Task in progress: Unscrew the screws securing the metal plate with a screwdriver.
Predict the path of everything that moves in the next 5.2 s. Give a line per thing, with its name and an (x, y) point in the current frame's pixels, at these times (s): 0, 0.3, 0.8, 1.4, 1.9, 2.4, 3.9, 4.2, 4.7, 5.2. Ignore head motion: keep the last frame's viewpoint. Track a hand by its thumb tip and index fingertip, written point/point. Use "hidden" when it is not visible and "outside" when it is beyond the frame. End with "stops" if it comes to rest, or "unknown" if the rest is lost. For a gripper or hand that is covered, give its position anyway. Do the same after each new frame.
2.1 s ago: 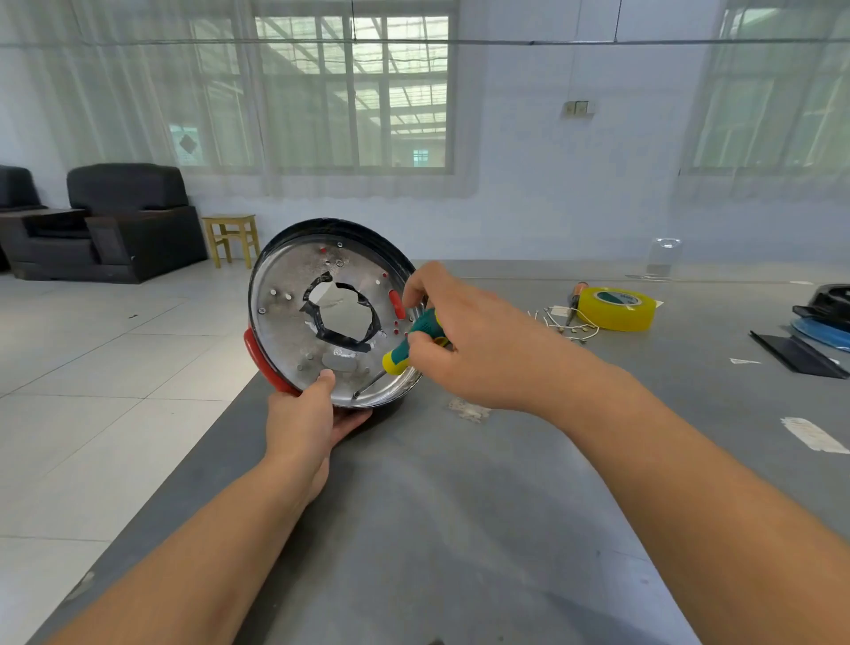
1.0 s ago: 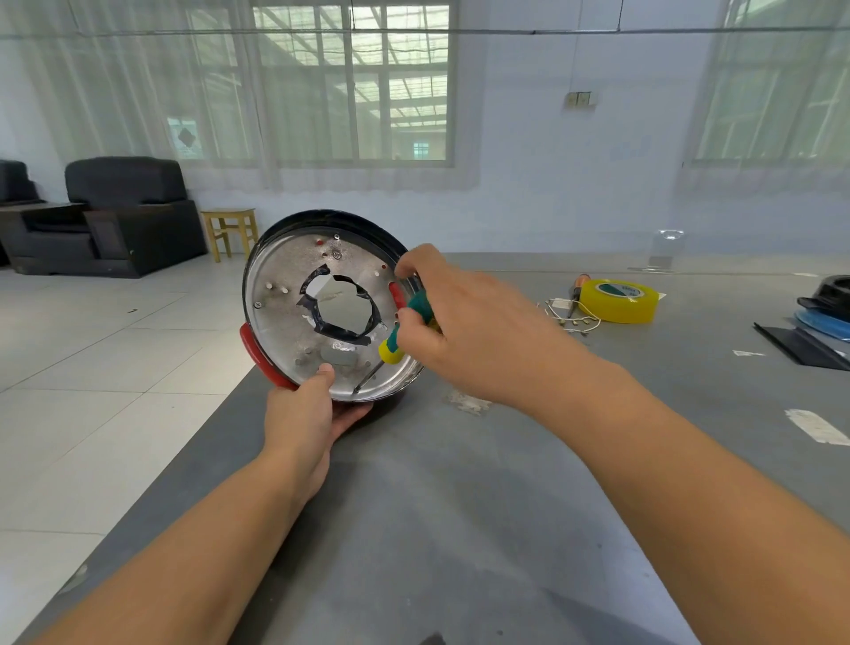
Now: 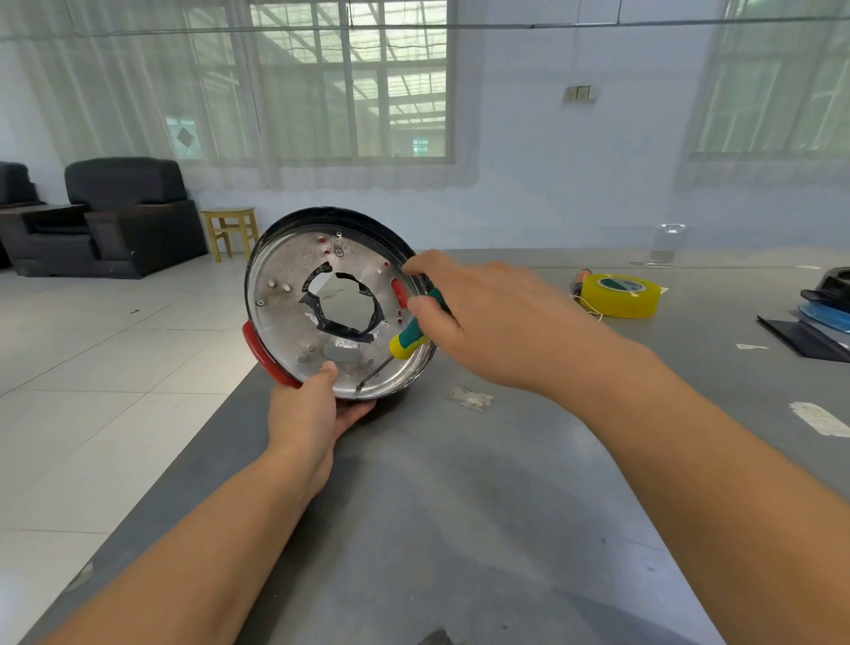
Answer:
yellow and green screwdriver: (402, 346) (394, 351) (393, 353) (407, 348) (405, 341) (408, 341) (407, 336) (416, 332) (461, 341) (463, 432)
right hand: (416, 291)/(411, 268) (408, 323)/(410, 308) (403, 334)/(412, 306) (416, 287)/(448, 294) (428, 315)/(407, 292) (445, 325)/(417, 309) (431, 322)/(418, 312) (436, 320)/(429, 309) (488, 299)/(496, 301) (493, 416)/(486, 409)

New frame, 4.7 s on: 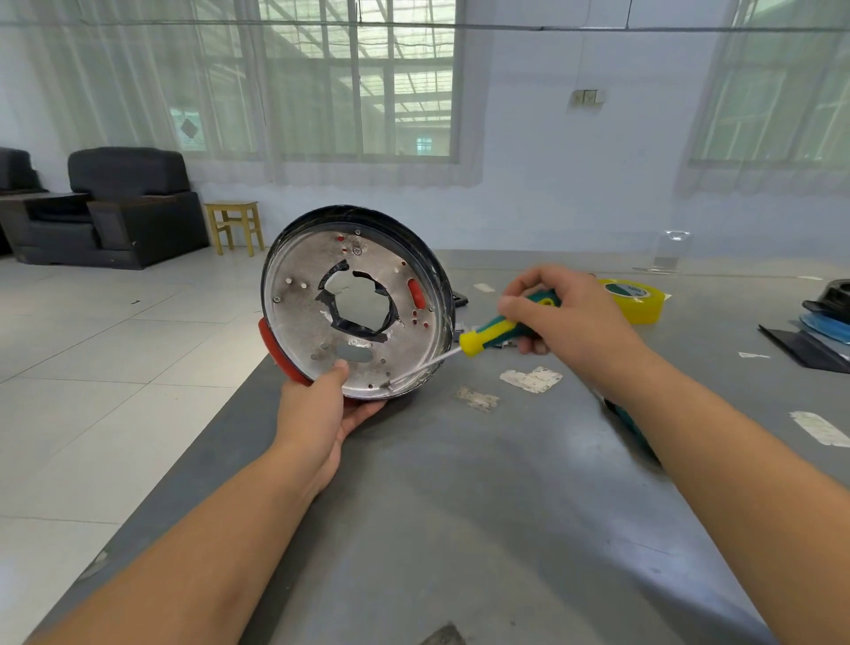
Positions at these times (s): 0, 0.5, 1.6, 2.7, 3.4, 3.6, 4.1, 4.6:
round red and black cooker base with metal plate: (357, 302) (355, 301) (377, 299) (380, 297) (378, 298) (378, 296) (387, 298) (394, 288)
yellow and green screwdriver: (473, 342) (471, 431) (465, 439) stops
small metal screw: (384, 387) hidden hidden hidden (574, 344) (576, 346) hidden hidden
left hand: (346, 365)/(345, 353) (346, 365)/(340, 354) (355, 366)/(354, 348) (360, 356)/(350, 340) (357, 356)/(349, 340) (357, 356)/(345, 340) (353, 351)/(349, 338) (338, 315)/(350, 333)
right hand: (500, 301)/(508, 304) (500, 417)/(494, 409) (395, 383)/(411, 377) (594, 337)/(597, 341) (575, 344)/(577, 342) (579, 337)/(580, 334) (501, 302)/(511, 294) (484, 334)/(470, 335)

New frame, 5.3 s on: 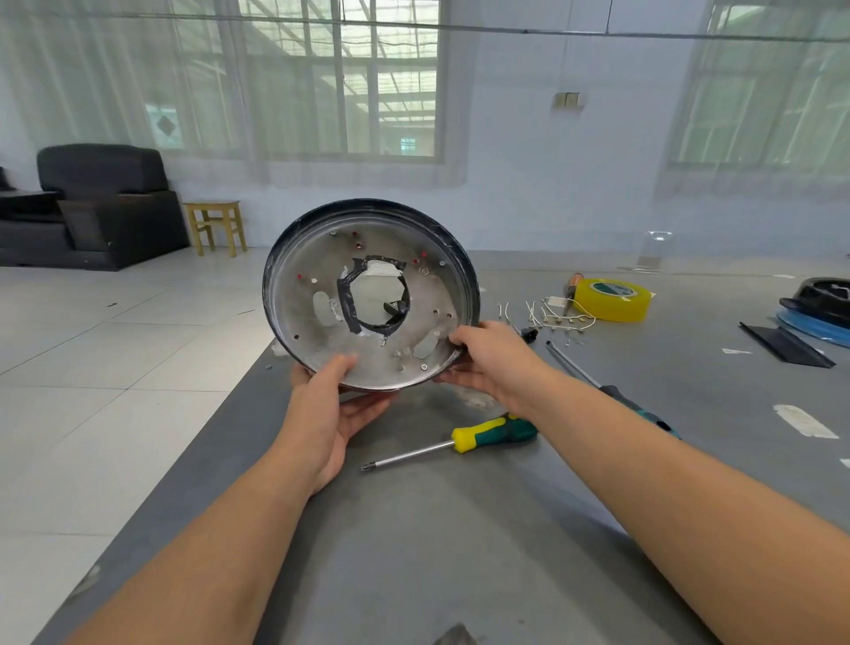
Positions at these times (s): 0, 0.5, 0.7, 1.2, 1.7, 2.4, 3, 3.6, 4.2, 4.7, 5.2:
round red and black cooker base with metal plate: (372, 295) (357, 288) (357, 287) (362, 293) (362, 297) (367, 302) (370, 302) (372, 303) (374, 303) (373, 301) (364, 300)
yellow and green screwdriver: (465, 439) (465, 439) (465, 439) (465, 438) (467, 413) (475, 386) (472, 388) (472, 387) (470, 387) (455, 405) (450, 405)
left hand: (356, 354)/(344, 349) (359, 364)/(357, 357) (355, 366)/(351, 355) (354, 369)/(336, 354) (352, 375)/(331, 352) (351, 379)/(330, 361) (355, 379)/(333, 361) (356, 378)/(332, 361) (361, 374)/(333, 360) (358, 386)/(326, 358) (355, 397)/(324, 358)
right hand: (450, 340)/(444, 341) (423, 338)/(417, 349) (454, 319)/(452, 357) (505, 439)/(478, 415) (510, 408)/(502, 380) (514, 389)/(505, 369) (511, 389)/(502, 369) (511, 389)/(503, 369) (507, 391)/(502, 371) (502, 387)/(493, 399) (480, 410)/(478, 399)

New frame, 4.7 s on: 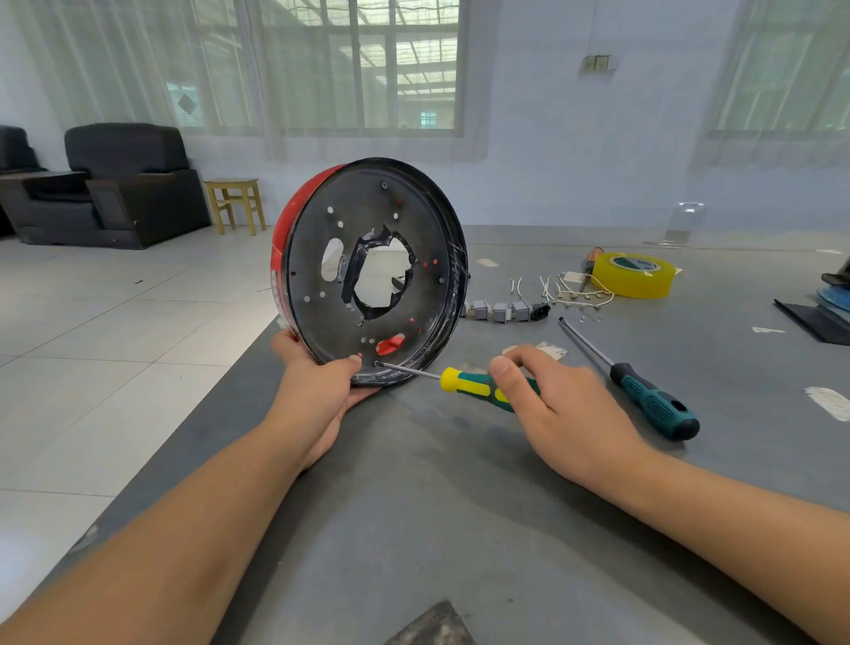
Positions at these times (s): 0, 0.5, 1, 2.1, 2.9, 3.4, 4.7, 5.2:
right hand: (501, 361)/(495, 375) (478, 384)/(479, 374) (504, 378)/(473, 360) (468, 395)/(450, 352) (491, 394)/(479, 381) (470, 374)/(490, 329) (493, 378)/(494, 347) (486, 376)/(473, 328)

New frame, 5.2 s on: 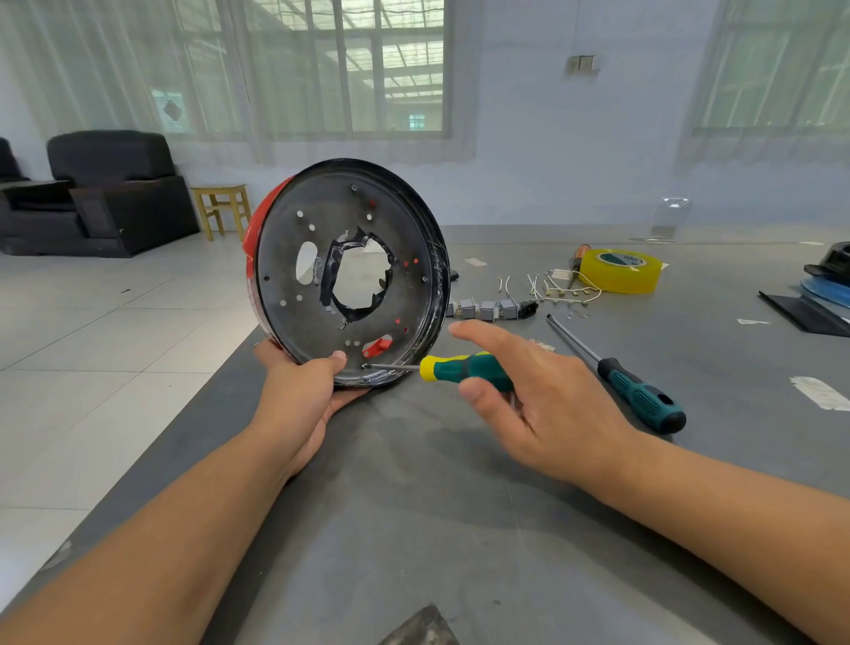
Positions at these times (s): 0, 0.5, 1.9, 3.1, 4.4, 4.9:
round red and black cooker base with metal plate: (352, 274) (350, 273) (351, 271) (345, 275) (346, 320) (345, 321)
yellow and green screwdriver: (430, 368) (438, 364) (454, 366) (479, 359) (490, 356) (494, 358)
small metal screw: hidden hidden (367, 367) (367, 353) (379, 349) (386, 350)
left hand: (342, 359)/(311, 335) (341, 359)/(308, 336) (341, 359)/(310, 334) (324, 320)/(312, 328) (371, 358)/(380, 330) (383, 350)/(384, 338)
right hand: (469, 375)/(455, 326) (485, 370)/(478, 315) (491, 346)/(496, 339) (516, 355)/(517, 347) (527, 351)/(527, 345) (530, 351)/(528, 343)

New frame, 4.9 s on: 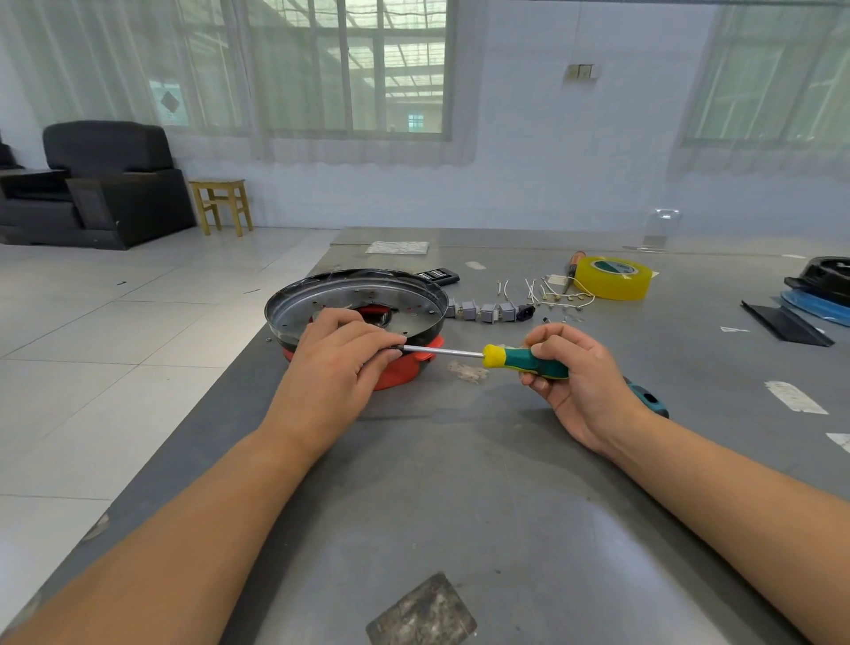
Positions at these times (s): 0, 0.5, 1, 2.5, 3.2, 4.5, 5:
round red and black cooker base with metal plate: (356, 319) (356, 319) (356, 319) (356, 319) (356, 319) (391, 303) (407, 285)
yellow and green screwdriver: (495, 356) (509, 325) (525, 316) (605, 307) (577, 298) (518, 305) (514, 314)
small metal screw: (397, 347) (436, 354) (475, 361) hidden hidden hidden hidden
left hand: (394, 347)/(395, 335) (431, 368)/(454, 348) (467, 366)/(473, 363) (406, 353)/(397, 338) (397, 362)/(397, 339) (394, 383)/(387, 370) (381, 362)/(311, 293)
right hand: (528, 351)/(527, 343) (558, 324)/(521, 331) (517, 345)/(501, 345) (588, 327)/(592, 331) (568, 313)/(574, 319) (478, 298)/(468, 317) (469, 319)/(465, 321)

